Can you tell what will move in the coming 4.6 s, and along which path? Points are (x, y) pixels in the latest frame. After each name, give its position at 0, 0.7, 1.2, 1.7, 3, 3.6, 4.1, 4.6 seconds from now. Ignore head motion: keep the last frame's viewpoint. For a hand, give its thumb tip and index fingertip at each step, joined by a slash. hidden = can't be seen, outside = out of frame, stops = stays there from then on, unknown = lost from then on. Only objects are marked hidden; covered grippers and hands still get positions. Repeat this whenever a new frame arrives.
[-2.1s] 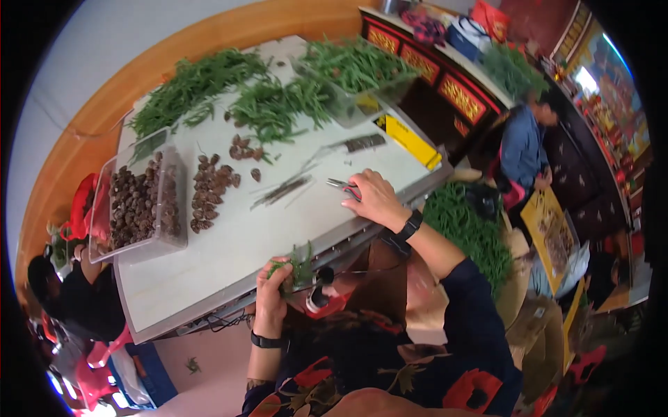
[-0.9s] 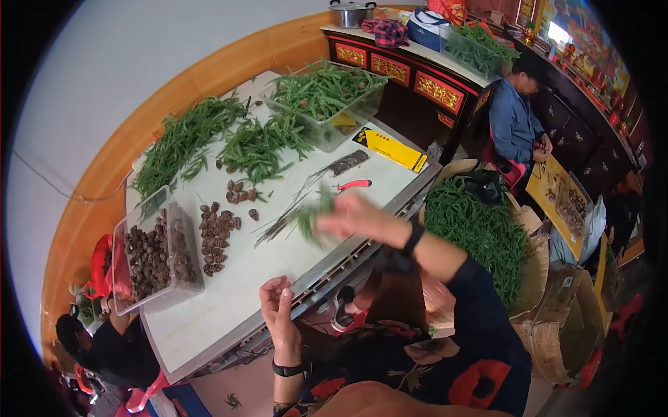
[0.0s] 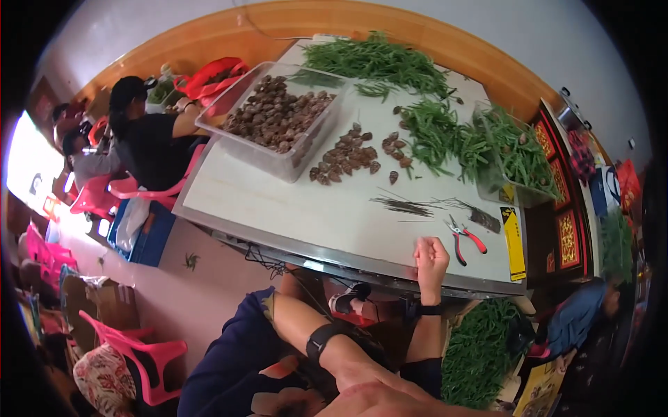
left hand: (415, 405)/(454, 404) outside outside outside unknown

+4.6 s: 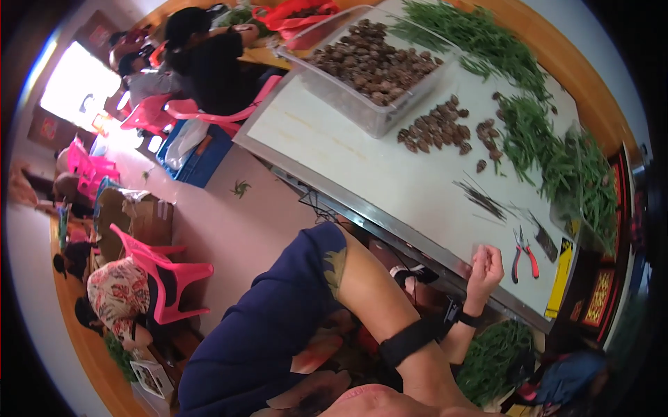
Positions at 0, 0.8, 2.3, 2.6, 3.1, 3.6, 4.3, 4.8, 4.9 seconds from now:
left hand: outside outside (455, 202)/(463, 189) (459, 185)/(462, 178) (458, 183)/(455, 180) (458, 182)/(455, 178) (458, 180)/(455, 176) (461, 241)/(458, 235) (464, 243)/(462, 235)
right hand: (481, 248)/(479, 250) (475, 247)/(476, 247) (473, 243)/(473, 246) (471, 242)/(471, 247) (472, 240)/(472, 245) (472, 240)/(472, 245) (471, 238)/(472, 245) (479, 237)/(470, 238) (484, 239)/(474, 239)

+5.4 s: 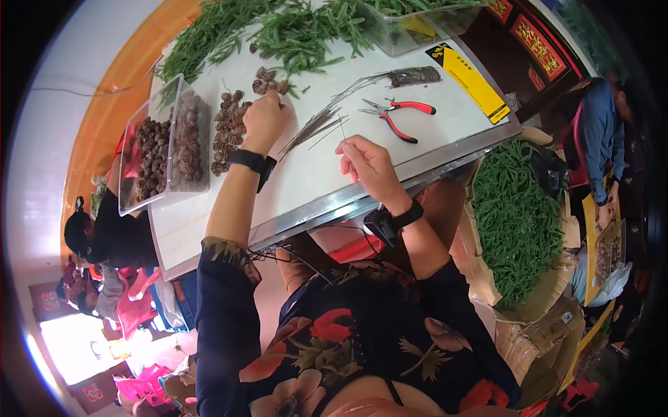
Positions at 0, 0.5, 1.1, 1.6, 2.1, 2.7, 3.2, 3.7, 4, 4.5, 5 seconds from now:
small brown pine cone: (280, 103) (291, 172) (276, 189) (287, 198) (291, 193) (283, 200) (277, 202) (276, 202) (274, 204) (276, 206) (274, 209)
thin piece of wire: (342, 130) (339, 131) (300, 171) (287, 204) (295, 196) (279, 207) (277, 206) (285, 206) (281, 206) stops
left hand: (284, 109)/(274, 101) (297, 183)/(284, 160) (284, 198)/(262, 174) (281, 205)/(282, 181) (285, 198)/(287, 177) (281, 207)/(283, 184) (271, 207)/(280, 187) (271, 207)/(276, 187) (268, 208)/(272, 189) stops
right hand: (347, 147)/(340, 156) (347, 147)/(336, 147) (322, 186)/(315, 178) (312, 205)/(307, 198) (310, 198)/(309, 193) (300, 206)/(299, 203) (296, 207)/(295, 204) unknown

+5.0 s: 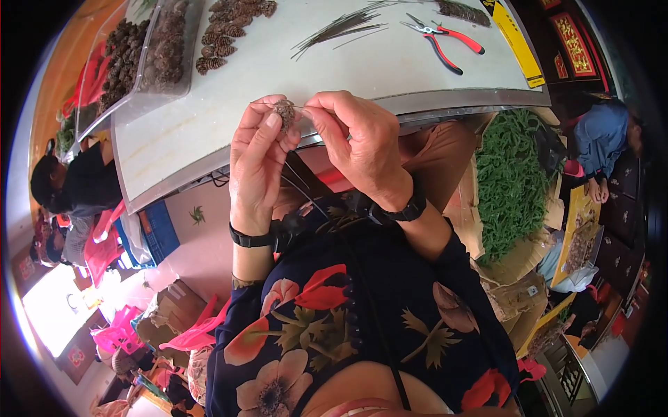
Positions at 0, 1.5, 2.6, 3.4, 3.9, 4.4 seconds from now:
small brown pine cone: (284, 114) (279, 126) (295, 140) (285, 133) (291, 138) (290, 138)
thin piece of wire: (289, 106) (276, 121) (291, 132) (284, 125) (289, 132) (288, 131)
left hand: (271, 114)/(281, 94) (251, 123)/(277, 108) (277, 131)/(297, 121) (266, 129)/(280, 117) (272, 136)/(287, 124) (272, 131)/(286, 121)
right hand: (315, 111)/(317, 106) (311, 120)/(311, 117) (323, 131)/(325, 126) (337, 130)/(333, 113) (330, 125)/(330, 125) (321, 128)/(322, 124)

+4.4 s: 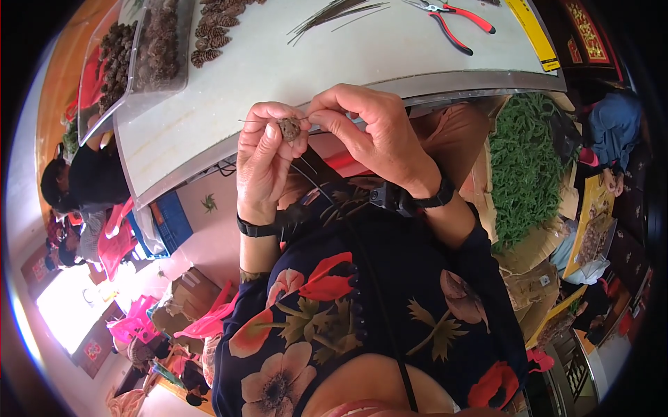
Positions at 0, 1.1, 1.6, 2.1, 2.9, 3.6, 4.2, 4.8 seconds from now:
small brown pine cone: (288, 128) (303, 147) (306, 158) (306, 145) (301, 132) (304, 131) (318, 136) (329, 137)
thin piece of wire: (285, 121) (298, 135) (314, 139) (315, 125) (316, 110) (308, 112) (322, 118) (337, 127)
left hand: (268, 123)/(283, 111) (283, 139)/(305, 127) (301, 152)/(312, 143) (298, 143)/(304, 130) (309, 132)/(297, 105) (314, 130)/(304, 103) (313, 130)/(322, 130) (324, 136)/(336, 134)
right hand: (320, 116)/(320, 112) (331, 123)/(330, 122) (333, 134)/(333, 128) (340, 123)/(342, 113) (319, 119)/(324, 110) (319, 121)/(326, 116) (327, 121)/(334, 120) (357, 121)/(339, 119)

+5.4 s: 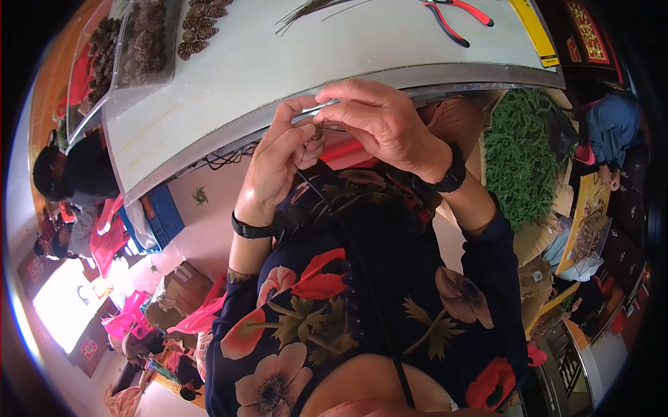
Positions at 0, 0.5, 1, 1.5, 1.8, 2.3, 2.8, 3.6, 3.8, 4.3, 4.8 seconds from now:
small brown pine cone: (315, 130) (321, 127) (319, 135) (317, 130) (318, 134) (324, 129) (319, 131) (315, 127) (323, 133) (335, 129) (322, 132)
thin piece of wire: (327, 127) (335, 127) (329, 126) (327, 122) (326, 128) (331, 121) (330, 128) (333, 124) (342, 126) (355, 147) (332, 125)
left hand: (309, 128)/(319, 107) (310, 124)/(315, 94) (316, 126)/(327, 130) (312, 125)/(317, 109) (313, 126)/(310, 99) (317, 124)/(327, 120) (315, 122)/(322, 111) (328, 126)/(313, 98) (335, 134)/(319, 99) (341, 134)/(341, 102) (317, 128)/(308, 98)
right hand: (342, 115)/(325, 115) (345, 119)/(335, 111) (348, 124)/(335, 118) (349, 124)/(335, 117) (344, 126)/(333, 119) (348, 119)/(337, 114) (347, 123)/(339, 117) (352, 123)/(346, 119) (354, 125)/(350, 121) (353, 135)/(347, 119) (352, 133)/(339, 114)

